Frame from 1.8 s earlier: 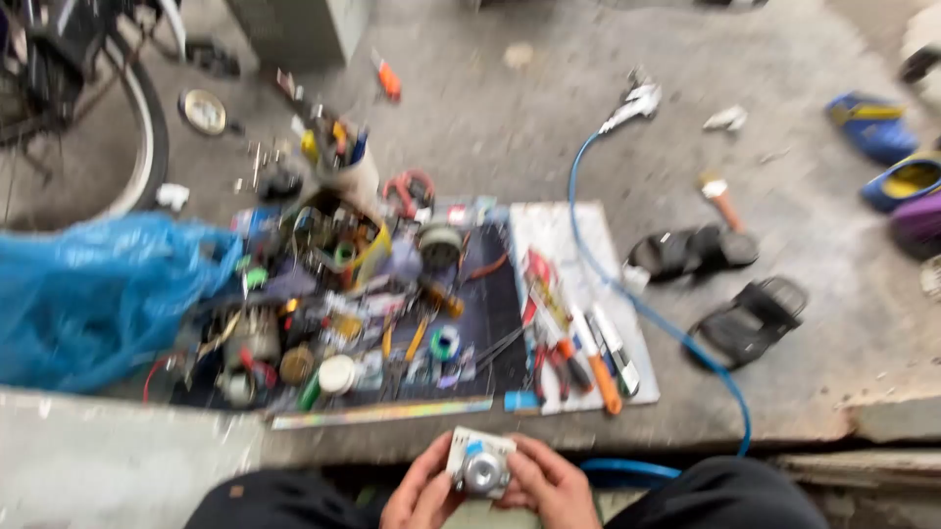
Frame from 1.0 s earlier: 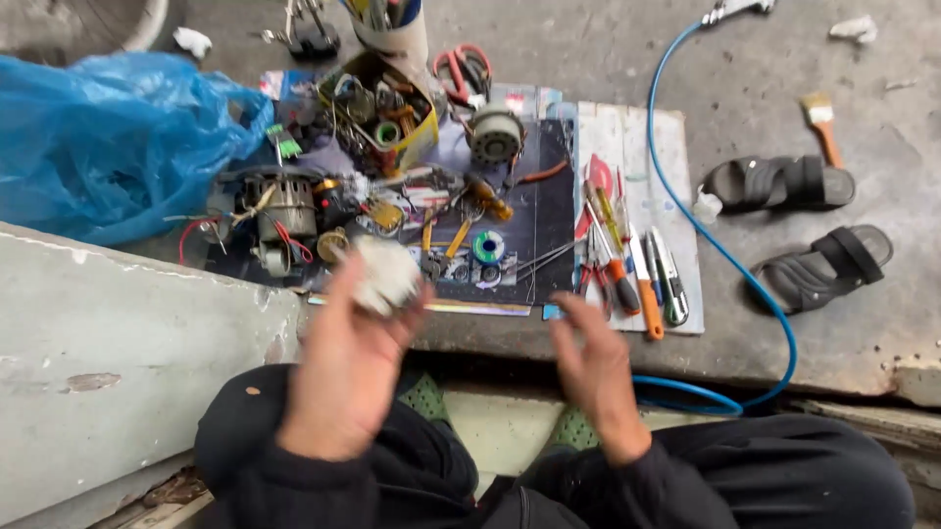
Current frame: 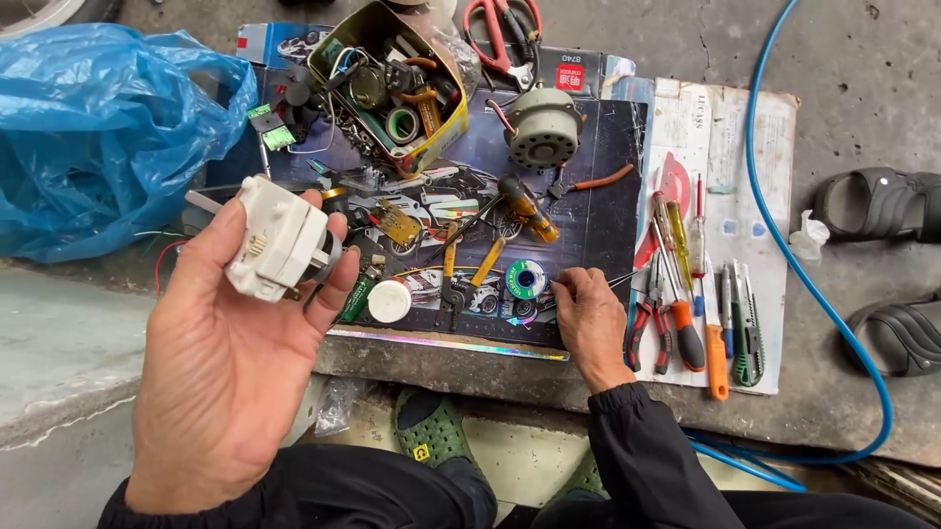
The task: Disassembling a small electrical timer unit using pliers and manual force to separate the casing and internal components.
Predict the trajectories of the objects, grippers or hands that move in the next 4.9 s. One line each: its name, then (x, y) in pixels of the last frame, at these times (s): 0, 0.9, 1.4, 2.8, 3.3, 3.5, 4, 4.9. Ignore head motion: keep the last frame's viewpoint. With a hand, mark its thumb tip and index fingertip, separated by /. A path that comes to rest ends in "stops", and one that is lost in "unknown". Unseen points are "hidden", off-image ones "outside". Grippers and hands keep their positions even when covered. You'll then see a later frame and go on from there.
white timer unit with metal bell: (282, 241) (334, 232) (342, 232) (331, 231) (320, 240) stops
green and blue solder spool: (525, 279) (525, 279) (525, 279) (525, 279) (484, 288) (451, 295) (457, 305) (457, 305)
yellow-handled cutters: (463, 275) (463, 275) (463, 275) (463, 275) (463, 275) (440, 267) (447, 264) (447, 264)
amber and black handled tool: (528, 210) (528, 210) (528, 210) (528, 210) (528, 210) (528, 210) (532, 212) (478, 247)
orange-handled nippers: (593, 181) (593, 181) (593, 181) (593, 181) (593, 181) (593, 181) (593, 181) (608, 161)
left hand: (225, 216)/(271, 185) (290, 210)/(320, 174) (303, 209)/(331, 177) (292, 214)/(321, 181) (278, 224)/(309, 191) (281, 222)/(308, 187) (284, 221)/(312, 183) (285, 217)/(309, 177)
right hand: (558, 287)/(563, 283) (633, 292)/(597, 270) (630, 296)/(598, 277) (532, 295)/(545, 252) (484, 303)/(499, 270) (447, 311)/(461, 274) (535, 249)/(555, 220) (588, 190)/(593, 167)

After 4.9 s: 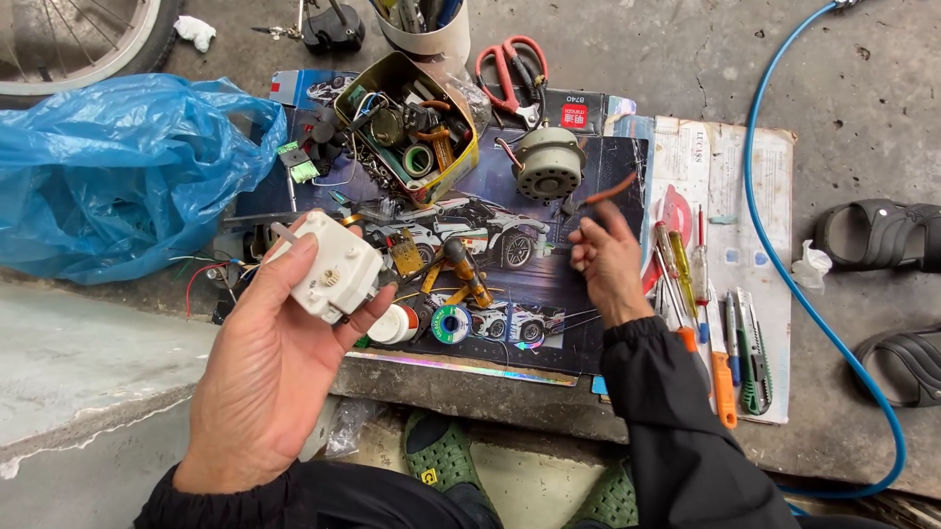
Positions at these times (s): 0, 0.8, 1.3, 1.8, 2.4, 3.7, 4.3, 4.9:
white timer unit with metal bell: (332, 269) (367, 261) (344, 275) (270, 310) (250, 319) (306, 304) (312, 301) (315, 303)
orange-handled nippers: (604, 195) (612, 177) stops
yellow translucent screwdriver: (681, 264) (681, 264) (770, 228) (771, 255) stops
brown-handled screwdriver: (665, 250) (665, 250) (747, 219) hidden hidden (750, 229) stops
left hand: (300, 253)/(323, 215) (332, 245)/(352, 202) (319, 257)/(338, 217) (244, 279)/(262, 235) (222, 284)/(242, 234) (286, 269)/(304, 229) (292, 267)/(312, 226) (296, 267)/(313, 226)
right hand: (588, 221)/(594, 199) (626, 266)/(625, 257) (716, 253)/(719, 244) (658, 144)/(661, 133) (728, 172)/(712, 166) (723, 202)/(715, 186) stops

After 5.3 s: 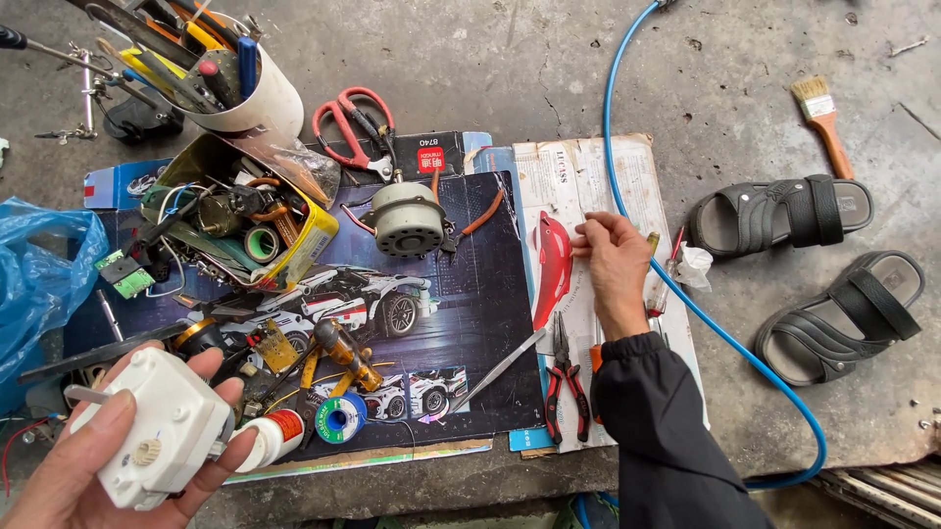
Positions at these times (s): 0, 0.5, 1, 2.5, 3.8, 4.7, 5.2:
white timer unit with metal bell: (159, 429) (187, 422) (236, 450) outside outside outside outside
left hand: (117, 402)/(149, 344) (143, 416)/(185, 352) (194, 468)/(219, 378) outside outside outside outside
right hand: (590, 227)/(586, 214) (558, 227)/(558, 233) (570, 424)/(560, 393) outside outside/(475, 528) stops

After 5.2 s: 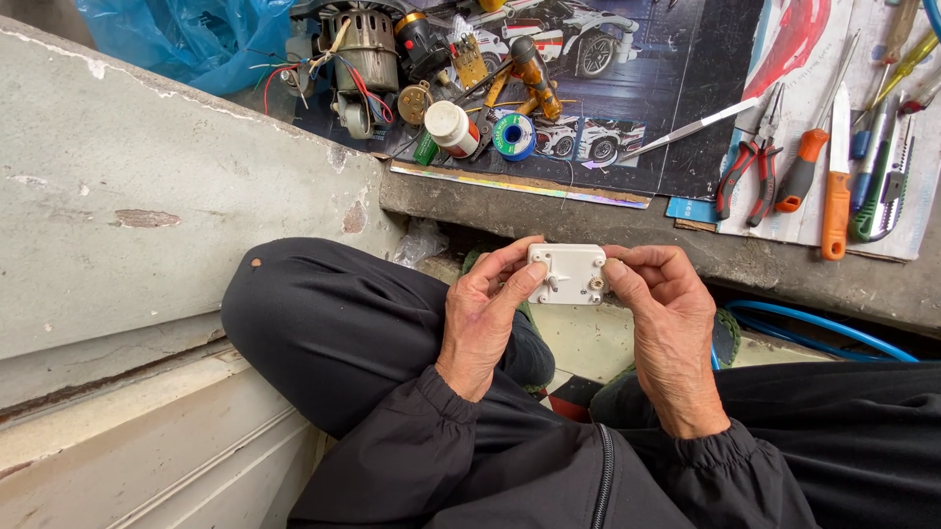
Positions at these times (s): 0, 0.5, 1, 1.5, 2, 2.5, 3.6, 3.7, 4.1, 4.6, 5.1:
white timer unit with metal bell: (566, 273) (568, 273) (578, 259) (569, 227) (582, 179) (596, 191) (607, 257) (605, 257) (599, 262) (613, 244) (616, 207)
left hand: (547, 270)/(540, 238) (550, 276)/(537, 249) (559, 287)/(548, 255) (546, 277)/(534, 237) (555, 225)/(546, 186) (565, 235)/(559, 190) (568, 292)/(571, 242) (576, 301)/(574, 244) (584, 296)/(577, 257) (603, 266)/(594, 232) (612, 208)/(603, 196)
right hand: (612, 264)/(627, 258) (614, 261)/(627, 256) (634, 261)/(645, 257) (669, 161)/(665, 153) (736, 85)/(731, 84) (688, 181)/(684, 135) (624, 290)/(644, 251) (623, 293)/(641, 251) (620, 299)/(631, 255) (623, 273)/(638, 237) (630, 218)/(639, 201)

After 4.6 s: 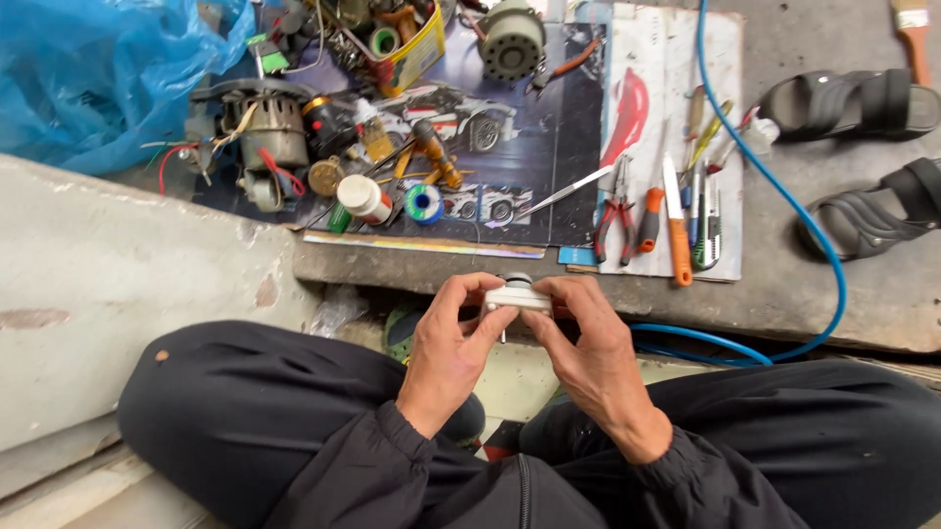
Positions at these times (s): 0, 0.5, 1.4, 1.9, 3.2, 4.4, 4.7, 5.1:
white timer unit with metal bell: (516, 297) (515, 264) (511, 260) (507, 253) (631, 182) (601, 120) (583, 111) (578, 105)
left hand: (510, 318)/(499, 288) (511, 266)/(502, 255) (487, 248)/(493, 258) (496, 262)/(496, 241) (655, 247)/(652, 147) (614, 148)/(613, 81) (592, 123)/(595, 81) (571, 129)/(576, 76)
right hand: (529, 323)/(536, 289) (527, 272)/(533, 257) (530, 275)/(529, 251) (528, 269)/(523, 265) (679, 203)/(662, 180) (642, 141)/(638, 84) (634, 135)/(634, 61) (623, 160)/(628, 78)

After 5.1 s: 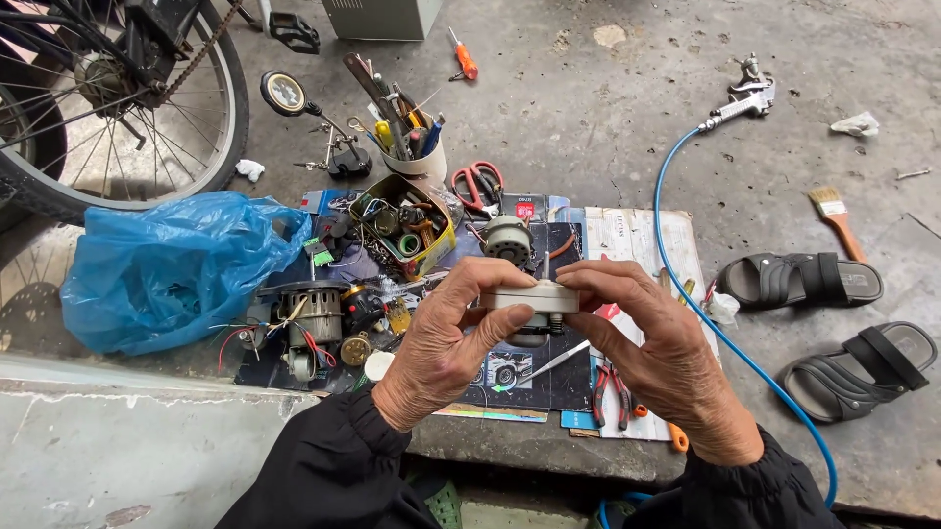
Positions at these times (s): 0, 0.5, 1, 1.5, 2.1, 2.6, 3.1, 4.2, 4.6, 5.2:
white timer unit with metal bell: (532, 301) (531, 278) (465, 250) (430, 272) (458, 374) (472, 388) (474, 387) (511, 420) (514, 431) (529, 416)
red and black needle-nose pliers: (610, 382) (610, 382) (610, 382) (627, 366) (501, 498) (490, 495) (506, 495) (567, 447) (572, 460) (600, 414)
left hand: (527, 320)/(528, 285) (520, 291)/(521, 254) (457, 242)/(467, 224) (409, 251)/(441, 241) (429, 354)/(466, 337) (441, 360)/(478, 346) (446, 364)/(485, 352) (525, 455)/(509, 384) (535, 463)/(508, 390) (553, 482)/(500, 377)
right hand: (571, 333)/(564, 284) (573, 304)/(563, 268) (628, 332)/(637, 337) (638, 357)/(630, 345) (501, 515)/(458, 514) (500, 497)/(473, 512) (510, 490)/(466, 510) (536, 460)/(551, 424) (536, 468)/(556, 434) (559, 407)/(563, 413)

